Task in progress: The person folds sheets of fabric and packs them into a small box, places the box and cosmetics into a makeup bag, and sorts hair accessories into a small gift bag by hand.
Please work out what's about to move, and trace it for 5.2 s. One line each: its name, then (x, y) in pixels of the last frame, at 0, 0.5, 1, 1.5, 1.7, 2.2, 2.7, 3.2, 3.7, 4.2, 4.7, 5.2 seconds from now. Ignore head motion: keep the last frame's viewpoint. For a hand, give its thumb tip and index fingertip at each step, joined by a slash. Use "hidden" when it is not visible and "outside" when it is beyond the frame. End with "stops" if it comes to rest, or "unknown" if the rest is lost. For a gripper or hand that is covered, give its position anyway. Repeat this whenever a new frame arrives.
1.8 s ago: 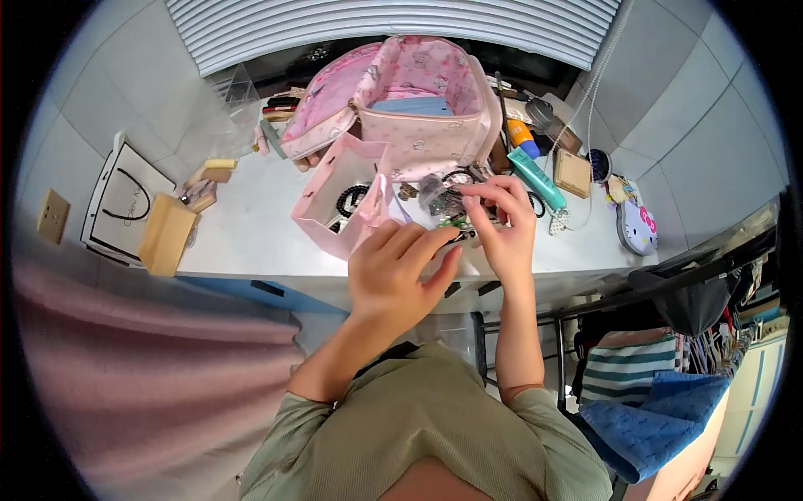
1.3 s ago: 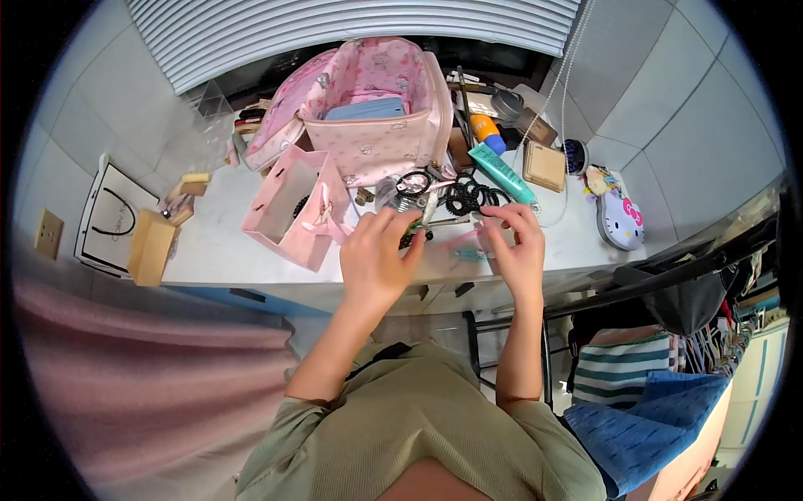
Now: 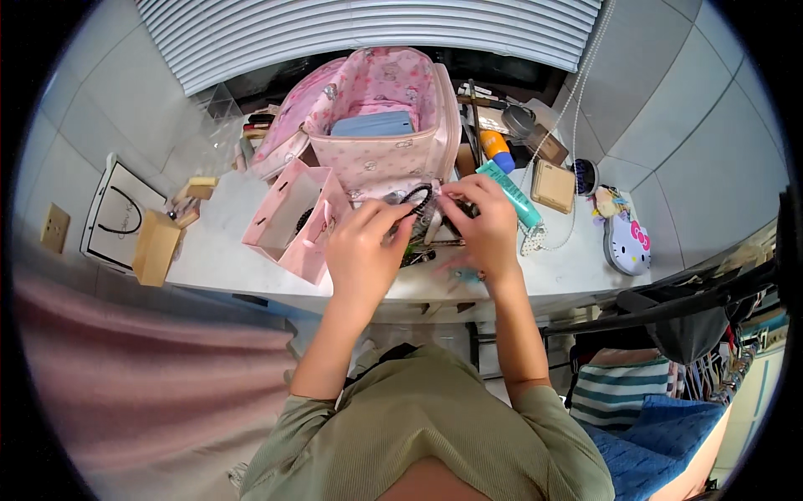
black braided hair tie: (417, 199) (383, 216) (285, 202) hidden hidden hidden hidden hidden hidden hidden hidden hidden
long pale pink hair clip: (437, 193) (439, 198) (352, 155) (307, 193) stops
slim metallic hair clip: (455, 241) (455, 241) (455, 241) (455, 241) (455, 241) (455, 241) (455, 241) (455, 241) (455, 240) (465, 227) (394, 229) (282, 194)
black braided hair tie: (493, 220) (493, 220) (493, 220) (493, 220) (493, 220) (493, 220) (493, 220) (490, 224) (486, 226) (491, 222) (426, 197) (329, 169)
left hand: (406, 221)/(406, 209) (362, 240)/(361, 229) (273, 228)/(267, 212) (288, 238)/(281, 220) (323, 247)/(317, 232) (394, 266)/(392, 257) (421, 245)/(421, 234) (441, 236)/(448, 225) (441, 246)/(443, 236) (449, 238)/(449, 226) (371, 243)/(369, 230) (283, 209)/(272, 199)
right hand: (441, 203)/(444, 193) (434, 201)/(438, 190) (336, 172)/(350, 143) (342, 204)/(339, 177) (394, 202)/(392, 187) (471, 220)/(470, 207) (486, 230)/(488, 221) (477, 241)/(480, 228) (474, 234)/(478, 227) (493, 213)/(495, 207) (440, 215)/(443, 207) (338, 193)/(344, 180)

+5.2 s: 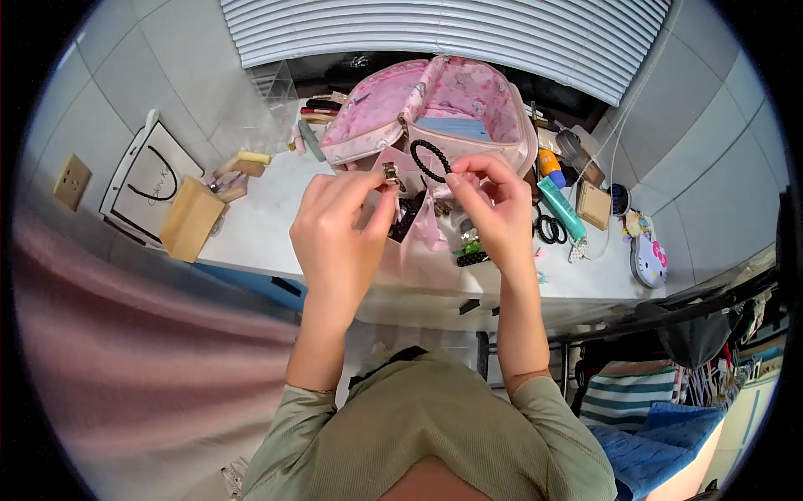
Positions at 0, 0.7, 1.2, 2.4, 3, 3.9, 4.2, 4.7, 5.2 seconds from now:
black braided hair tie: (430, 160) (396, 207) (396, 207) hidden hidden hidden hidden hidden hidden
black polka-dot hair clip: (473, 258) (473, 258) (473, 258) (481, 250) (464, 243) (397, 223) hidden hidden hidden
black spiral hair tie: hidden hidden hidden (538, 227) (527, 205) (415, 171) (400, 205) (400, 205) hidden
left hand: (386, 191)/(380, 179) (416, 239)/(432, 224) (466, 270)/(469, 255) (481, 264)/(482, 246) (462, 258)/(465, 236) (376, 208)/(371, 182) (384, 229)/(385, 206) (469, 276)/(478, 261) (494, 259)/(500, 248)
right hand: (444, 184)/(448, 173) (471, 204)/(470, 192) (526, 232)/(523, 224) (538, 239)/(543, 233) (534, 224)/(540, 213) (419, 197)/(426, 171) (435, 204)/(439, 179) (510, 224)/(511, 210) (555, 247)/(555, 236)

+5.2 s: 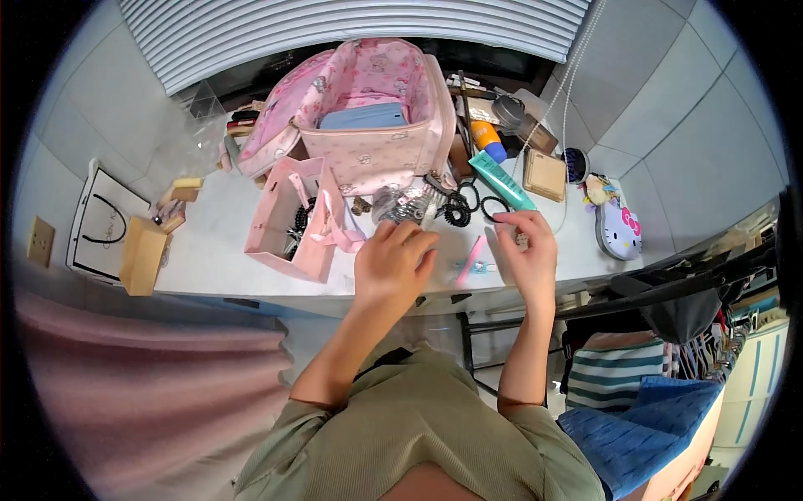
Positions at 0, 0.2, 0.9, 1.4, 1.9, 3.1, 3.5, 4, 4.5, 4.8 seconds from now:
long bright pink hair clip: (470, 259) (470, 259) (469, 247) (478, 231) (429, 206) (301, 226) stops
black spiral hair tie: (457, 214) (457, 214) (458, 212) (454, 213) (368, 222) (296, 214) (296, 214) hidden hidden hidden
left hand: (428, 252)/(433, 239) (431, 241)/(443, 223) (450, 223)/(455, 214) (444, 229)/(448, 216) (357, 254)/(356, 237) (340, 287)/(332, 269) (418, 286)/(426, 266) (457, 276)/(461, 254) (464, 273)/(460, 256) (469, 273)/(463, 267)
right hand: (499, 229)/(498, 218) (492, 247)/(487, 233) (481, 251)/(480, 237) (492, 241)/(493, 227) (452, 221)/(456, 205) (380, 219)/(376, 209) (480, 224)/(478, 215) (534, 242)/(533, 233) (501, 231)/(501, 218) (499, 228)/(501, 221)

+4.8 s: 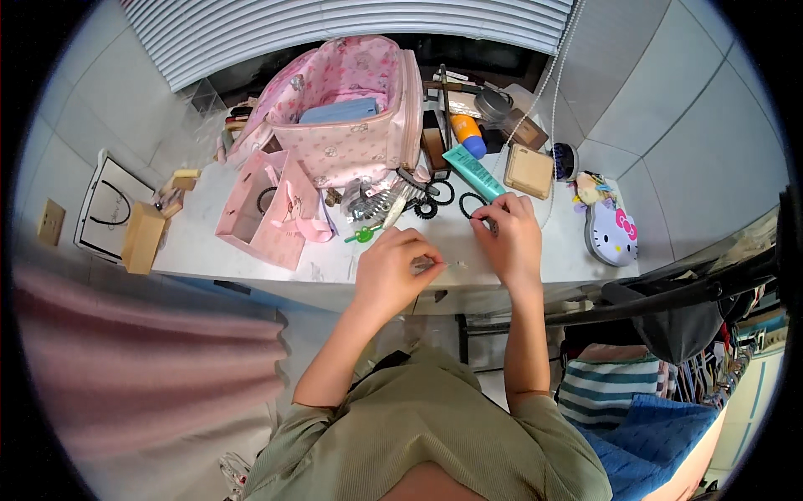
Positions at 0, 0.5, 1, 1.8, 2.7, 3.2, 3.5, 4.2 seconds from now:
plain black hair tie: (473, 205) (448, 211) (338, 195) hidden hidden hidden hidden hidden
curved gray toothed hair clip: (412, 178) (412, 178) (412, 178) (412, 178) (412, 178) (412, 178) (411, 180) (400, 206)
left hand: (440, 269)/(433, 262) (406, 254)/(402, 247) (305, 237)/(295, 231) (258, 224)/(245, 206) (391, 250)/(389, 244) (408, 216)/(415, 201) (411, 210)/(416, 199) (387, 245)/(393, 232)
right hand: (478, 225)/(480, 217) (458, 230)/(459, 221) (364, 219)/(361, 205) (309, 185)/(307, 167) (453, 215)/(454, 207) (446, 216)/(445, 204) stops

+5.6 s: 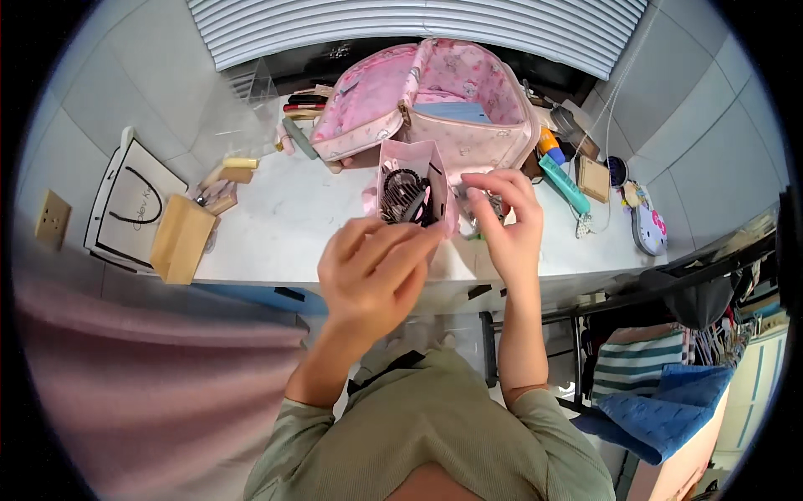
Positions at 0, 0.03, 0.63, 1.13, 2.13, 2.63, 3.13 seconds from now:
small silver hair clip: hidden hidden hidden (487, 197) (491, 214) (516, 221) (430, 196)
long thin black hair clip: hidden hidden hidden hidden (520, 208) (547, 203) (495, 180)
left hand: (408, 246)/(436, 222) (414, 251)/(443, 229) (498, 270)/(513, 250) (491, 226)/(494, 206) (489, 221)/(488, 210) (511, 229)/(512, 215) (426, 211)/(423, 196)
right hand: (467, 198)/(467, 180) (474, 199)/(474, 182) (544, 216)/(543, 203) (522, 225)/(521, 212) (524, 211)/(530, 203) (556, 199)/(562, 194) (513, 192)/(523, 185)

